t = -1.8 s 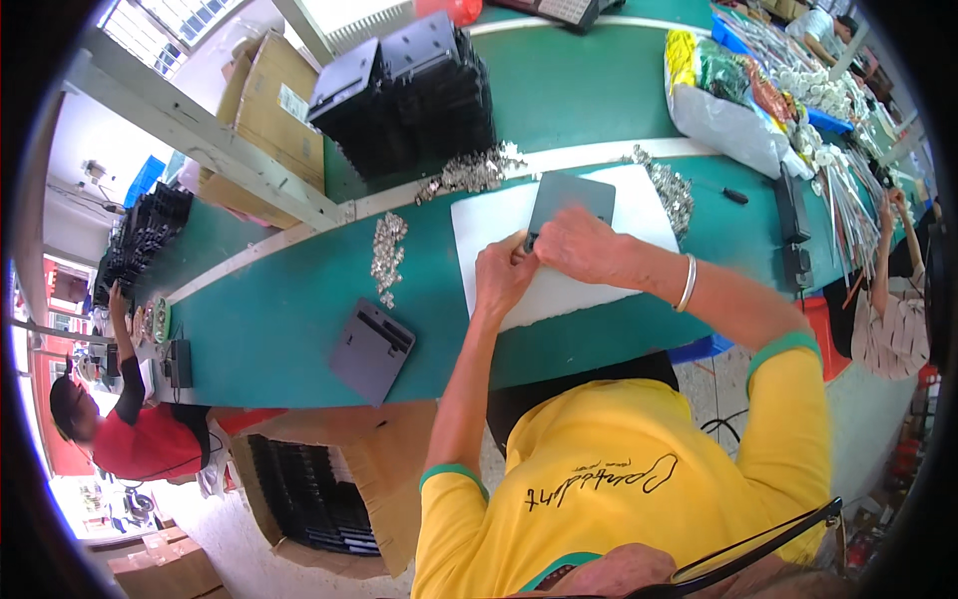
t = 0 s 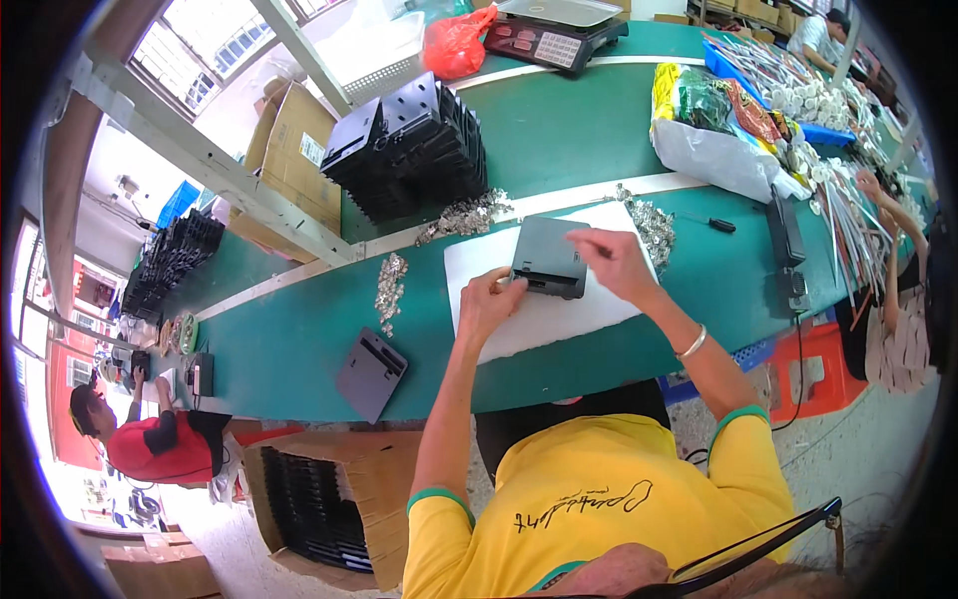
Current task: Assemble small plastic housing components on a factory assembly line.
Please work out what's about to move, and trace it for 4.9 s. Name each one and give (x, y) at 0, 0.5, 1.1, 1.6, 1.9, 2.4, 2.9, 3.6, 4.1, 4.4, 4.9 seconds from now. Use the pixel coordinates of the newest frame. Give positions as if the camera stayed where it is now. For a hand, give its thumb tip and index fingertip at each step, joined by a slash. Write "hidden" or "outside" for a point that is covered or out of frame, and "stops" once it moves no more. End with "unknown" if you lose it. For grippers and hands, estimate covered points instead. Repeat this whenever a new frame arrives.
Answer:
dark gray plastic housing: (551, 256) (553, 255) (548, 284) (553, 284) stops
thin metal hand tool: hidden hidden (623, 302) (615, 240) (579, 221) (571, 232) (570, 224) (568, 212) (559, 213) (536, 213) (509, 217)
left hand: (521, 287)/(512, 274) (499, 266)/(503, 256) (524, 280)/(510, 252) (543, 283)/(514, 247) (549, 284)/(528, 246) (552, 285)/(540, 248) (551, 284)/(536, 248) (547, 288)/(513, 251) stops
right hand: (579, 245)/(571, 237) (595, 239)/(593, 235) (603, 307)/(596, 293) (613, 214)/(610, 235) (575, 201)/(585, 239) (556, 219)/(578, 246) (597, 197)/(602, 237) (576, 175)/(571, 216) (558, 184)/(561, 226) (526, 187)/(540, 227) (490, 196)/(514, 228)

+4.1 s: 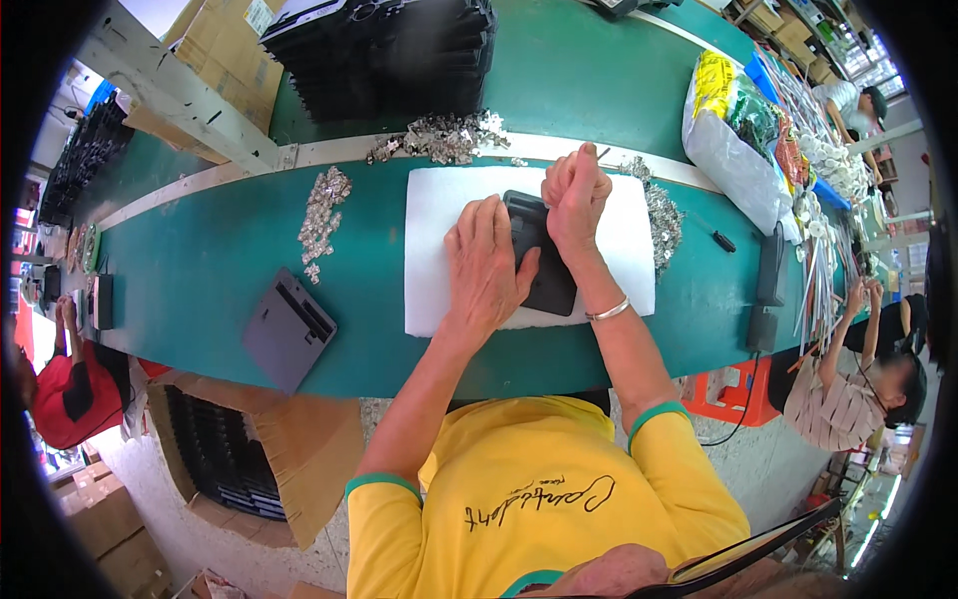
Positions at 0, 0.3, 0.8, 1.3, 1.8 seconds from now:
thin metal hand tool: (576, 180) (550, 171) (513, 165) (521, 179) (582, 215)
right hand: (588, 146)/(572, 195) (550, 136)/(548, 189) (497, 131)/(514, 180) (515, 143)/(526, 192) (564, 240)/(587, 214)

